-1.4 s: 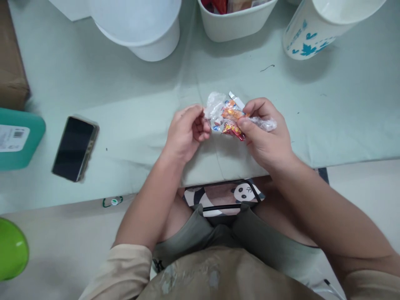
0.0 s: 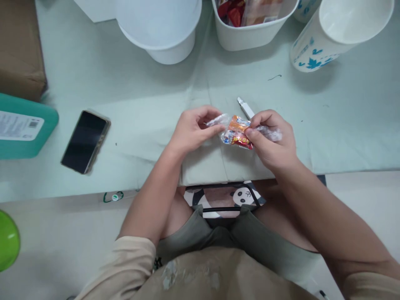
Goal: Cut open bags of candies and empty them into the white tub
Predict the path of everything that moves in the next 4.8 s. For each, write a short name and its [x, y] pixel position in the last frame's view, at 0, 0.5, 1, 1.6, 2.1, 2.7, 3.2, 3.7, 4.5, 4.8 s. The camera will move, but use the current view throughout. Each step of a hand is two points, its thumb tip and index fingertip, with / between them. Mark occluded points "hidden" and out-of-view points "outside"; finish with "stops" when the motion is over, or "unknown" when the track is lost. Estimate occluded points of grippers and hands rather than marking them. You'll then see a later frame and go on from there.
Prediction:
clear plastic wrap: [226, 125] [216, 114] [214, 112] [221, 90] [260, 108] [259, 103] [238, 106] [240, 116] [239, 101] [228, 106]
bunch of wrapped candies: [238, 133] [239, 128] [237, 128] [225, 119] [243, 128] [243, 126] [240, 126] [233, 128] [230, 113] [221, 109]
left hand: [231, 130]/[221, 118] [205, 96]/[189, 102] [176, 74]/[174, 105] [225, 111]/[236, 115] [245, 139]/[234, 117] [242, 127]/[237, 119] [245, 129]/[235, 132] [235, 115]/[220, 127] [240, 123]/[224, 113] [224, 116]/[215, 108]
right hand: [242, 130]/[249, 130] [246, 126]/[251, 127] [244, 125]/[244, 122] [228, 144]/[232, 136] [248, 123]/[240, 127] [248, 122]/[245, 121] [235, 130]/[245, 132] [245, 122]/[249, 133] [240, 125]/[243, 129] [248, 121]/[250, 122]

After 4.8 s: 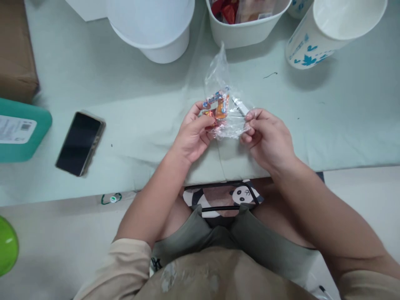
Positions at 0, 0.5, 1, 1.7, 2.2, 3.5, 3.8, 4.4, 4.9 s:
clear plastic wrap: [224, 104] [243, 140] [236, 135] [235, 112] [229, 118] [231, 116] [221, 128] [202, 134] [197, 140]
bunch of wrapped candies: [216, 108] [228, 132] [227, 136] [224, 128] [221, 121] [223, 116] [209, 125] [206, 125] [197, 137]
left hand: [219, 115]/[211, 107] [242, 142]/[234, 128] [236, 117]/[232, 132] [231, 128]/[224, 117] [204, 116]/[216, 111] [208, 129]/[211, 98] [210, 129]/[204, 103] [176, 103]/[177, 110] [171, 120]/[171, 126]
right hand: [244, 119]/[246, 121] [244, 117]/[249, 112] [250, 112]/[250, 122] [228, 131]/[234, 129] [248, 114]/[253, 117] [250, 118]/[254, 95] [242, 132]/[234, 129] [213, 140]/[207, 128] [215, 122]/[213, 115]

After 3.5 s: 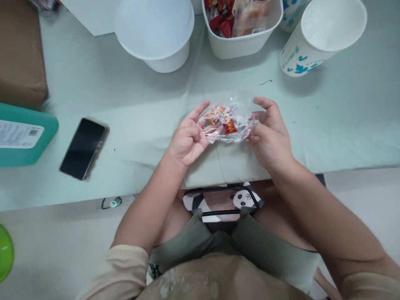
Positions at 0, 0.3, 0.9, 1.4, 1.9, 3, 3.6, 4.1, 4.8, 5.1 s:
clear plastic wrap: [230, 121] [220, 132] [202, 138] [198, 143] [205, 134] stops
bunch of wrapped candies: [222, 121] [208, 129] [206, 129] [197, 141] [197, 141] [194, 146] [200, 145] [202, 140] outside outside
left hand: [208, 133]/[210, 104] [210, 133]/[204, 109] [177, 109]/[179, 115] [173, 125]/[173, 131] [166, 121]/[151, 111] [181, 137]/[188, 132] [186, 137]/[191, 132] [187, 138]/[192, 132] [202, 92]/[215, 90] [192, 88]/[203, 95]
right hand: [248, 122]/[251, 101] [240, 135]/[233, 132] [213, 143]/[207, 132] [214, 127]/[213, 120] [206, 128]/[200, 118] [200, 137]/[199, 140] [220, 116]/[218, 115] [197, 144]/[193, 139] outside outside

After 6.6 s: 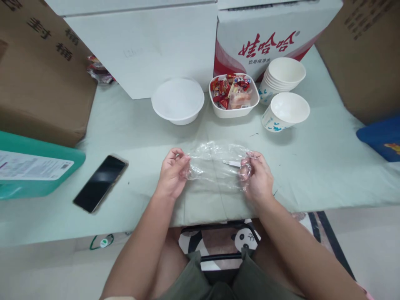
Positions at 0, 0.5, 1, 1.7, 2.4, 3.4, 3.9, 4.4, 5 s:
clear plastic wrap: [216, 165] [222, 171] [245, 187] [213, 191] [205, 206] [214, 152] [216, 159] [215, 166] [215, 172]
left hand: [193, 156]/[182, 154] [203, 157]/[197, 165] [207, 159]/[222, 161] [189, 155]/[194, 178] [207, 171]/[196, 184] [197, 149]/[199, 161] [212, 178]/[211, 161] [205, 180]/[208, 172] [199, 179]/[205, 177]
right hand: [248, 156]/[249, 156] [263, 151]/[259, 162] [254, 154]/[234, 158] [231, 189]/[227, 192] [224, 213]/[222, 218] [237, 166]/[236, 164] [245, 166]/[243, 164] [242, 170]/[241, 170] [229, 176]/[224, 173]

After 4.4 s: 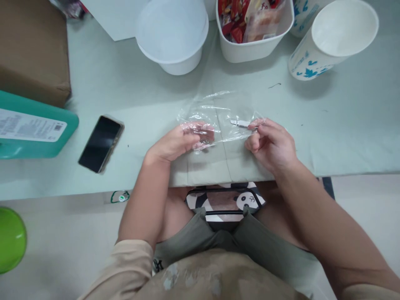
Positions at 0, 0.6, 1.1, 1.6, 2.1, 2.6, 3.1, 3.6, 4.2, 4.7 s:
clear plastic wrap: [219, 118] [217, 126] [224, 124] [221, 131] [229, 125] [229, 114] [226, 119] [227, 127] [230, 126] [226, 126]
left hand: [205, 138]/[210, 130] [199, 135]/[206, 135] [203, 122]/[202, 128] [196, 119]/[200, 115] [190, 121]/[199, 120] [190, 116]/[202, 111] [202, 116]/[197, 113] [208, 123]/[194, 110] [213, 128]/[199, 105] [217, 137]/[208, 133]
right hand: [253, 127]/[251, 128] [236, 133]/[229, 132] [250, 118]/[238, 124] [246, 125]/[241, 120] [268, 131]/[250, 137] [270, 136]/[249, 116] [254, 126]/[247, 124] [255, 129]/[259, 116] [251, 130]/[260, 109] [245, 133]/[257, 110]

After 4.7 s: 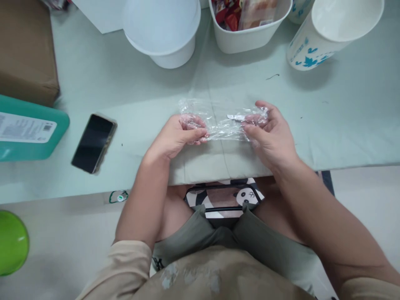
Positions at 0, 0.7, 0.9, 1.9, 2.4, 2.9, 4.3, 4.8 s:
clear plastic wrap: [222, 121] [220, 121] [219, 125] [218, 126] [206, 135] [238, 116] [226, 126] [222, 137]
left hand: [212, 133]/[203, 129] [200, 120]/[199, 117] [193, 120]/[193, 117] [190, 117]/[189, 121] [192, 109]/[191, 108] [221, 127]/[217, 132] [233, 135]/[226, 144] [233, 133]/[230, 139]
right hand: [242, 128]/[255, 103] [242, 128]/[249, 128] [245, 122]/[245, 121] [242, 124]/[241, 137] [223, 168]/[220, 168] [248, 117]/[237, 101] [236, 135]/[229, 125] [224, 142]/[211, 132]

